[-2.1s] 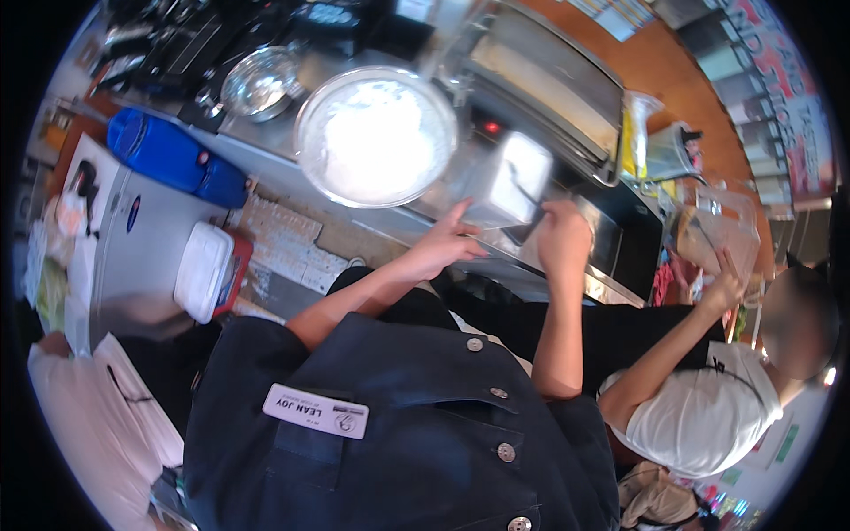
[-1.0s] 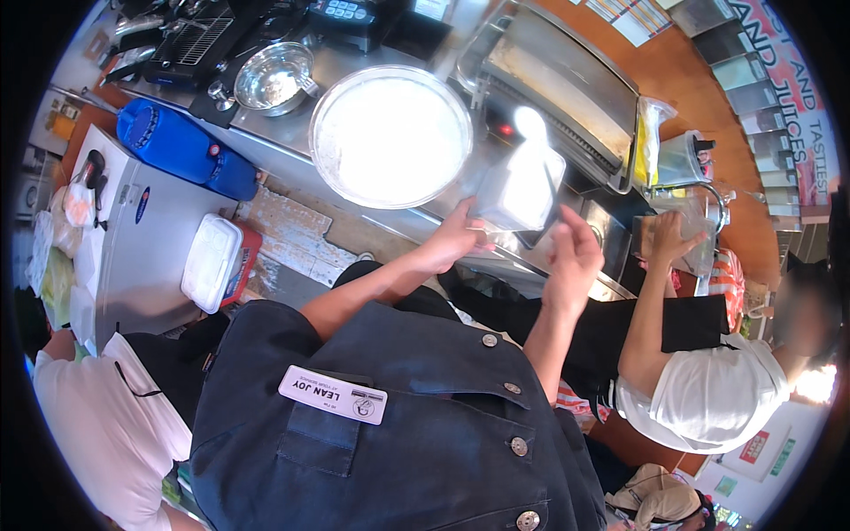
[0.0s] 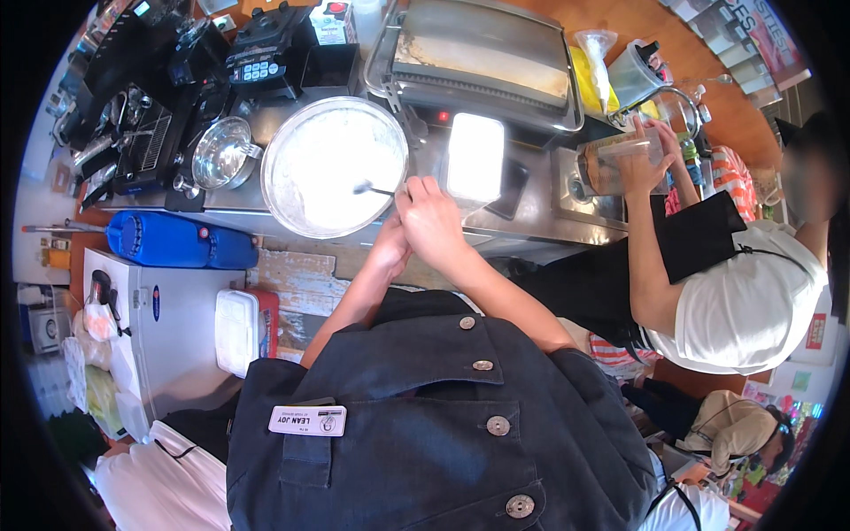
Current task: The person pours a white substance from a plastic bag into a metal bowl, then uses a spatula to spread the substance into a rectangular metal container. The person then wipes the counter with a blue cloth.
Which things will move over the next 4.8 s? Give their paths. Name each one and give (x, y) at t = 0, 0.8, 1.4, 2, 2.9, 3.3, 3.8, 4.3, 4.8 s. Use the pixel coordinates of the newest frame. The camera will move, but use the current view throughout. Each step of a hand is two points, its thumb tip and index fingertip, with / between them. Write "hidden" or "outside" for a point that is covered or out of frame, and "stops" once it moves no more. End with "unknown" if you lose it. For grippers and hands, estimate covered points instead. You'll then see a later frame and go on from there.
clear rectangular powder container: (474, 162) (474, 162) (468, 166) (467, 165) (456, 165) (471, 168) (480, 182) (523, 185) (380, 3)
dark rectangular container lid: (510, 189) (508, 192) (480, 145) (487, 147) (467, 152) (478, 158) (498, 169) (539, 158) outside
left hand: (421, 217)/(419, 204) (448, 235)/(434, 202) (464, 236)/(461, 202) (466, 151)/(452, 140) (454, 153)/(441, 130) (463, 162)/(455, 127) (477, 161)/(472, 128) (505, 125)/(501, 124) (280, 106)/outside
right hand: (406, 216)/(403, 194) (514, 207)/(523, 214) (491, 186)/(489, 163) (482, 204)/(477, 192) (463, 195)/(503, 144) (475, 201)/(506, 144) (478, 226)/(548, 194) (513, 213)/(582, 182) outside

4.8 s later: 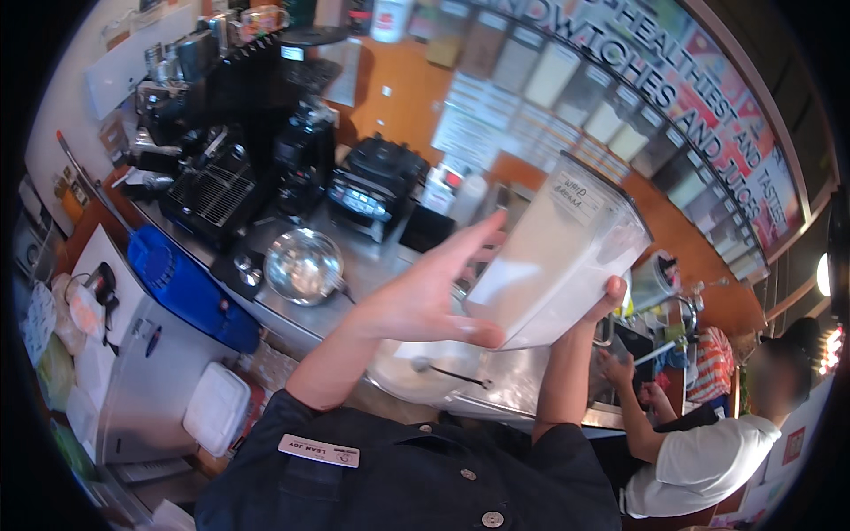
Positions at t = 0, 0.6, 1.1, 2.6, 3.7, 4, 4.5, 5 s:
clear rectangular powder container: (555, 259) (390, 6) (423, 18) hidden hidden hidden hidden hidden
dark rectangular container lid: (608, 190) outside outside hidden hidden hidden hidden hidden
blue cloth: hidden hidden hidden (674, 364) (740, 336) (668, 373) (583, 406) (553, 382)
left hand: (501, 339)/(495, 213) (402, 20)/(356, 3) (435, 28)/(396, 7) (432, 249)/(371, 196) (334, 305)/(297, 245) (571, 410)/(582, 371) (587, 409)/(577, 406) (530, 411)/(526, 405)
right hand: (615, 283)/(605, 223) (464, 136)/(549, 84) (538, 444)/(581, 432) (682, 367)/(679, 370) (732, 331)/(740, 328) (713, 354)/(729, 351) (594, 397)/(597, 392) (547, 374)/(570, 368)

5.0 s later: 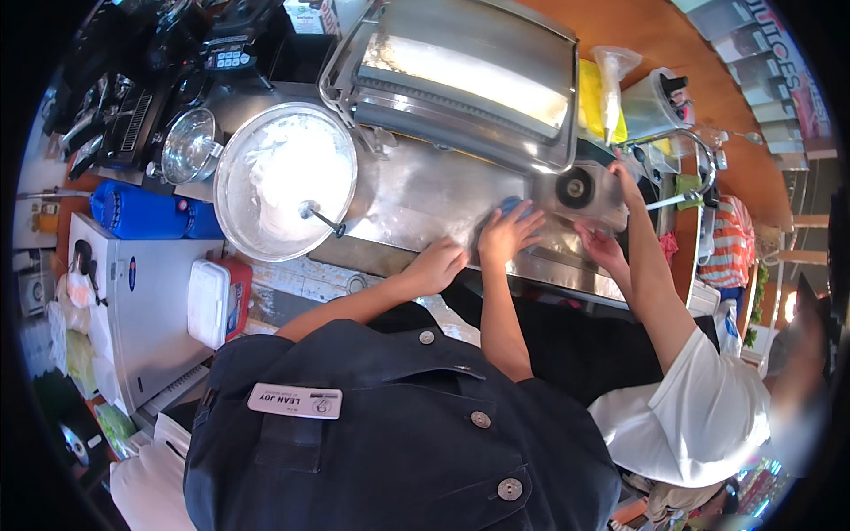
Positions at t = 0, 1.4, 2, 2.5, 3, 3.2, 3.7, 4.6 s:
blue cloth: (510, 219) (453, 180) (363, 149) (419, 241) (448, 184) (377, 186) (493, 241) (395, 206)
left hand: (465, 258)/(463, 249) (354, 88)/(338, 81) (358, 94)/(346, 86) (366, 94)/(330, 59) (314, 108)/(269, 84) (271, 136)/(238, 111) (182, 218)/(175, 210) (195, 255)/(185, 251)
right hand: (500, 207)/(534, 202) (443, 188)/(457, 171) (377, 162)/(364, 148) (434, 243)/(421, 239) (442, 190)/(445, 161) (388, 203)/(375, 180) (502, 223)/(510, 204) (401, 221)/(395, 200)

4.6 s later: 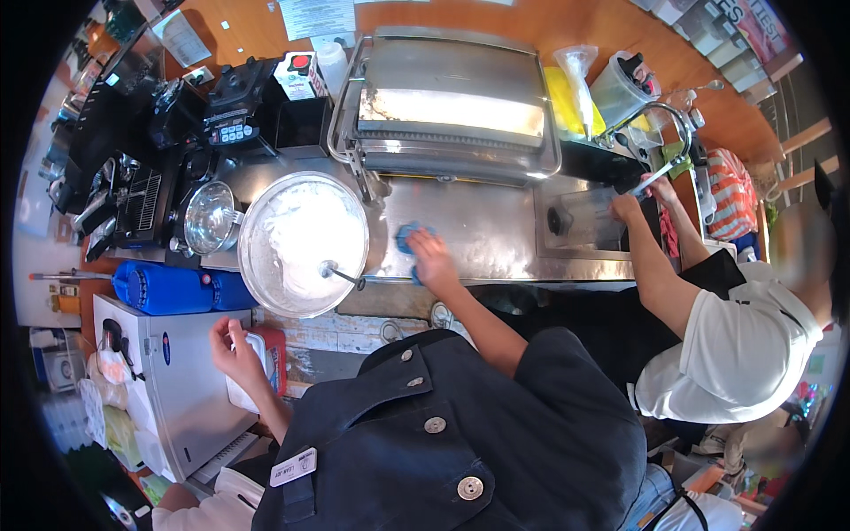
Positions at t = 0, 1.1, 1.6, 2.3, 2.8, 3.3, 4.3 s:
blue cloth: (413, 244) (434, 167) (558, 223) (535, 230) stops
left hand: (236, 318)/(225, 316) (257, 280)/(267, 278) (268, 282)/(259, 270) (585, 188)/(582, 182) (624, 185)/(623, 182) (662, 186)/(655, 184) (629, 177)/(625, 185)
right hand: (422, 256)/(412, 238) (432, 157)/(438, 150) (569, 205)/(573, 212) (595, 144)/(601, 140) (646, 166)/(643, 165) (648, 184)/(650, 186) (634, 160)/(632, 168)

